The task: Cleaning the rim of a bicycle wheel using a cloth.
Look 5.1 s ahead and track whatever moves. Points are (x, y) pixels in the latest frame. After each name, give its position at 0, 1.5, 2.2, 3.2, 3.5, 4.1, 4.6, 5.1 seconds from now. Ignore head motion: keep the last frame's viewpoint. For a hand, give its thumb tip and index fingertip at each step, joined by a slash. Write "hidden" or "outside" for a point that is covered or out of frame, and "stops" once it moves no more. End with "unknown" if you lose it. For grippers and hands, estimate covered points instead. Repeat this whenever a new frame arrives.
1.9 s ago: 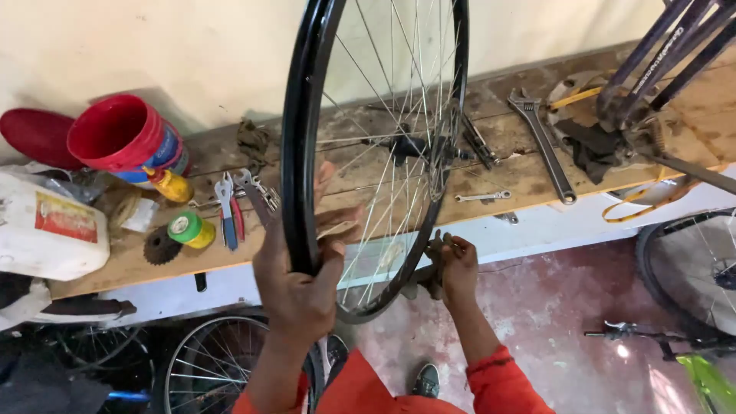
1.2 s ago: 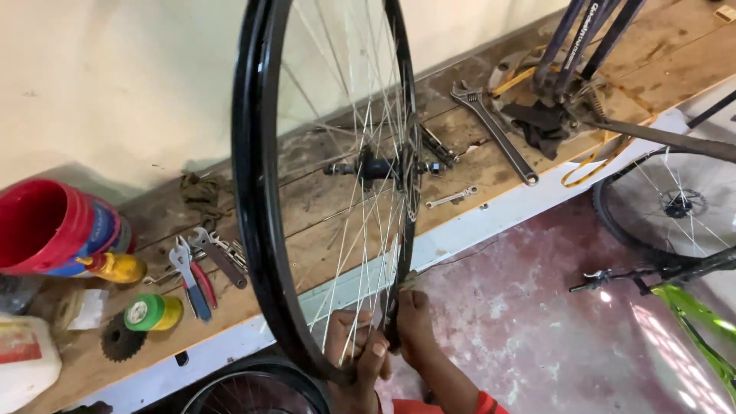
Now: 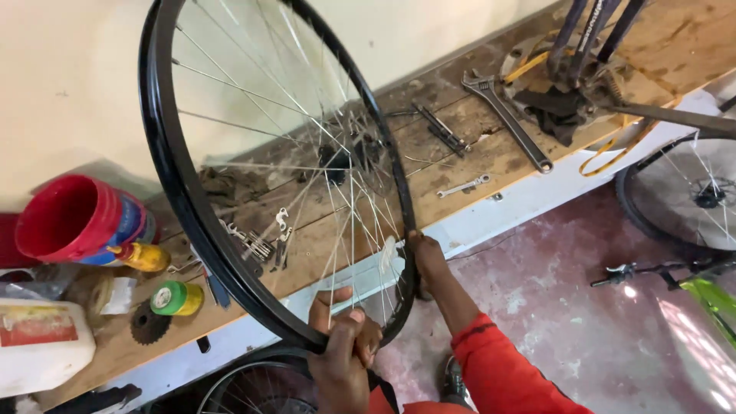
black-rimmed bicycle wheel without tire: (328, 164) (334, 147) (337, 163) (404, 156) (360, 150) (379, 150) (399, 145) (336, 150)
olive-brown cleaning cloth: (419, 276) hidden (392, 301) (386, 280) (384, 273) (390, 291) (370, 261) (384, 292)
left hand: (354, 313)/(358, 298) (377, 309)/(363, 323) (374, 343)/(359, 362) (377, 342)/(365, 344) (337, 302)/(346, 321) (370, 329)/(362, 322) (373, 336)/(361, 337) (365, 315)/(356, 337)
right hand: (412, 235)/(405, 246) (383, 261)/(368, 275) (384, 278)/(380, 273) (376, 248)/(381, 263) (369, 248)/(377, 255) (379, 255)/(375, 258) (397, 260)/(395, 266) (379, 252)/(374, 265)

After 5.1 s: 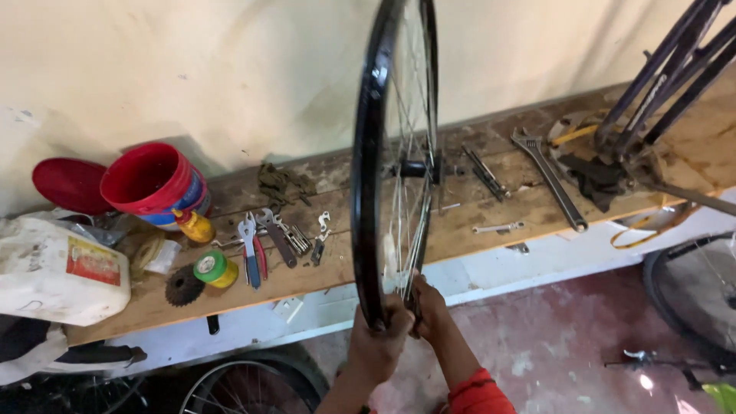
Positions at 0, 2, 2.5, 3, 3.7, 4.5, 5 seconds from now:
black-rimmed bicycle wheel without tire: (405, 168) (406, 193) (395, 201) (408, 199) (390, 183) (389, 184) (353, 182)
olive-brown cleaning cloth: (413, 308) (391, 329) (401, 332) (408, 333) (397, 307) (398, 295) (390, 311)
left hand: (413, 311)/(402, 327) (388, 348)/(381, 367) (391, 370)/(387, 353) (378, 354)/(375, 363) (385, 341)/(377, 356) (380, 340)/(376, 351) (358, 337)/(352, 348)
right hand: (415, 270)/(408, 281) (400, 296)/(406, 287) (395, 291)/(397, 310) (420, 322)/(412, 315) (408, 292)/(399, 297) (393, 279)/(400, 287) (408, 292)/(405, 289)

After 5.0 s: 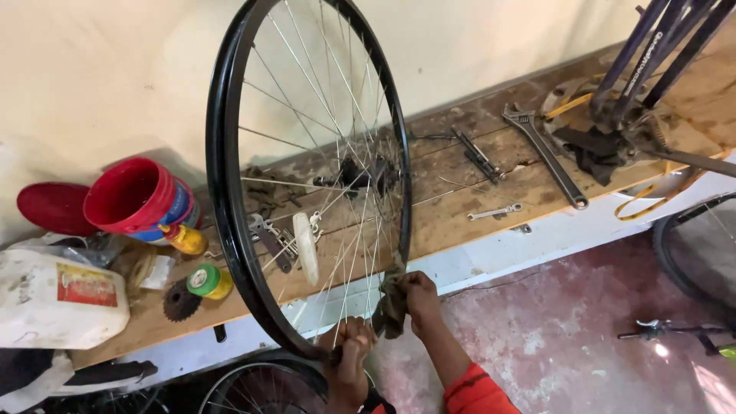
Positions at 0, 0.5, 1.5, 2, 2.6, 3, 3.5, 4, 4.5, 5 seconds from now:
black-rimmed bicycle wheel without tire: (339, 175) (377, 172) (365, 172) (359, 172) (367, 167) (384, 166) (366, 161) (383, 161) (390, 169) (392, 175)
olive-brown cleaning cloth: (391, 304) (407, 296) (417, 326) (405, 308) (407, 297) (411, 292) (410, 312) (405, 293) (408, 303) (410, 306)
left hand: (355, 336)/(350, 347) (376, 333)/(369, 351) (407, 335)/(395, 338) (397, 334)/(386, 341) (398, 331)/(387, 337) (401, 340)/(394, 338) (400, 303)/(357, 280) (404, 324)/(401, 324) (407, 335)/(390, 297) (408, 340)/(398, 318)
right hand: (408, 282)/(405, 280) (401, 264)/(404, 265) (403, 278)/(407, 290) (398, 280)/(400, 293) (410, 279)/(407, 282) (406, 267)/(408, 282) (408, 283)/(401, 293) (406, 272)/(410, 280) (406, 290)/(407, 284) (408, 282)/(411, 290)

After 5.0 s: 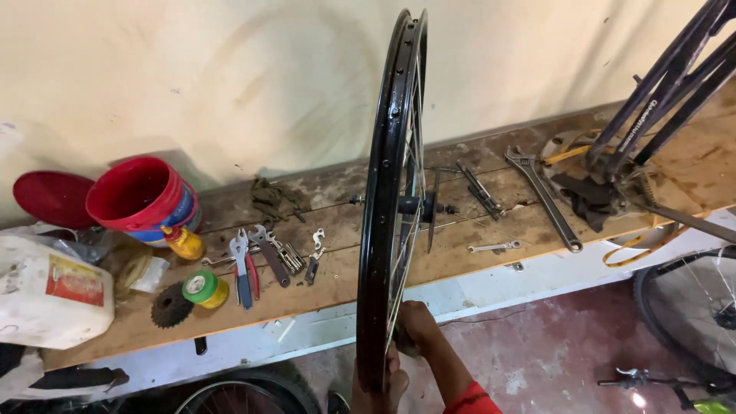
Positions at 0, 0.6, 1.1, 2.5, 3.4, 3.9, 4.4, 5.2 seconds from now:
black-rimmed bicycle wheel without tire: (399, 205) (399, 202) (396, 199) (392, 204) (390, 207) (382, 207) (387, 207) (395, 204)
olive-brown cleaning cloth: (403, 336) (402, 357) (438, 337) (392, 317) (394, 317) (388, 324) (390, 319) (388, 333)
left hand: (404, 370)/(396, 347) (399, 363)/(389, 368) (388, 355)/(371, 368) (373, 372)/(364, 382) (390, 374)/(385, 371) (396, 376)/(384, 386) (398, 380)/(386, 389) (395, 366)/(378, 330)
right hand: (402, 311)/(405, 319) (403, 305)/(400, 312) (435, 330)/(415, 321) (401, 309)/(402, 307) (393, 327)/(383, 331) (391, 326)/(385, 329) (392, 321)/(390, 312) (375, 351)/(370, 338)

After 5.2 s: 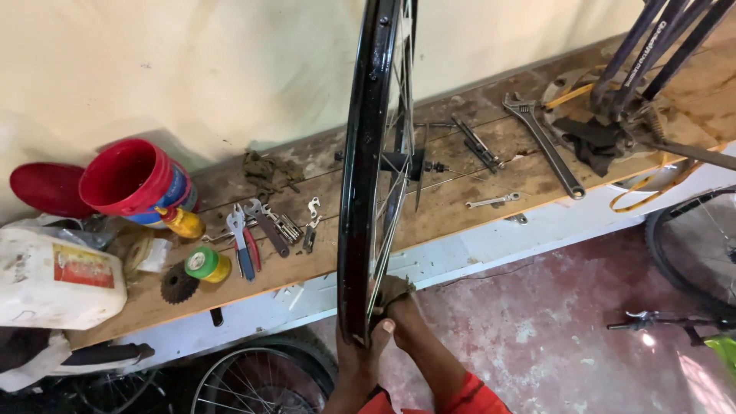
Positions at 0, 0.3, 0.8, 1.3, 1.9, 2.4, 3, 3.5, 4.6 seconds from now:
black-rimmed bicycle wheel without tire: (385, 161) (395, 169) (362, 164) (394, 152) (380, 158) (383, 161) (374, 158) (392, 161) (379, 148)
olive-brown cleaning cloth: (391, 291) (395, 276) (391, 278) (396, 284) (408, 277) (403, 279) (401, 290) (410, 292) (406, 284)
left hand: (390, 319)/(372, 286) (389, 330)/(390, 320) (391, 328)/(390, 326) (388, 313)/(390, 304) (396, 322)/(396, 306) (397, 326)/(394, 314) (389, 317)/(388, 312) (391, 323)/(391, 309) (389, 300)/(387, 284)
right hand: (379, 309)/(374, 296) (373, 279)/(368, 269) (388, 286)/(383, 281) (381, 290)/(385, 284) (404, 265)/(402, 278) (397, 266)/(393, 281) (388, 280)/(383, 289) (390, 280)/(397, 289) (391, 275)/(388, 280)

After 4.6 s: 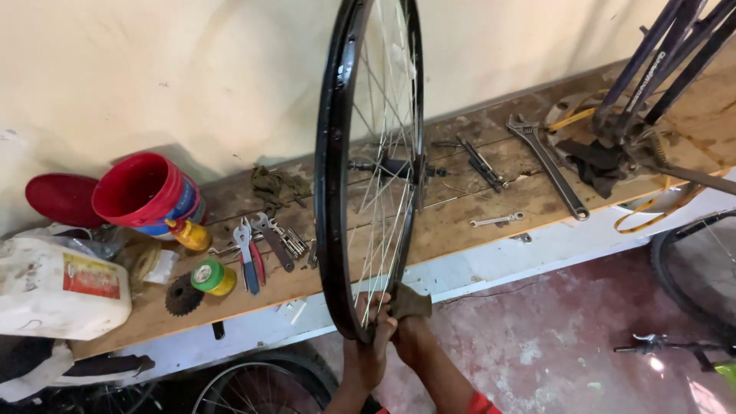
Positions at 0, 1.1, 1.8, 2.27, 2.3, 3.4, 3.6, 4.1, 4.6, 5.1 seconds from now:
black-rimmed bicycle wheel without tire: (383, 168) (347, 175) (379, 168) (382, 168) (381, 165) (364, 167) (359, 165) (380, 167) (372, 157) (367, 164)
left hand: (391, 320)/(389, 304) (379, 321)/(384, 318) (389, 319)/(393, 315) (395, 318)/(392, 295) (393, 317)/(390, 297) (376, 320)/(376, 296) (371, 316)/(373, 290) (376, 319)/(376, 295) (378, 305)/(353, 280) (377, 313)/(360, 276)
right hand: (393, 294)/(390, 299) (371, 320)/(375, 310) (382, 293)/(380, 288) (385, 306)/(379, 304) (385, 306)/(379, 304) (406, 315)/(403, 307) (411, 320)/(408, 311) (422, 318)/(419, 308) (429, 328)/(427, 316) (392, 308)/(390, 292)

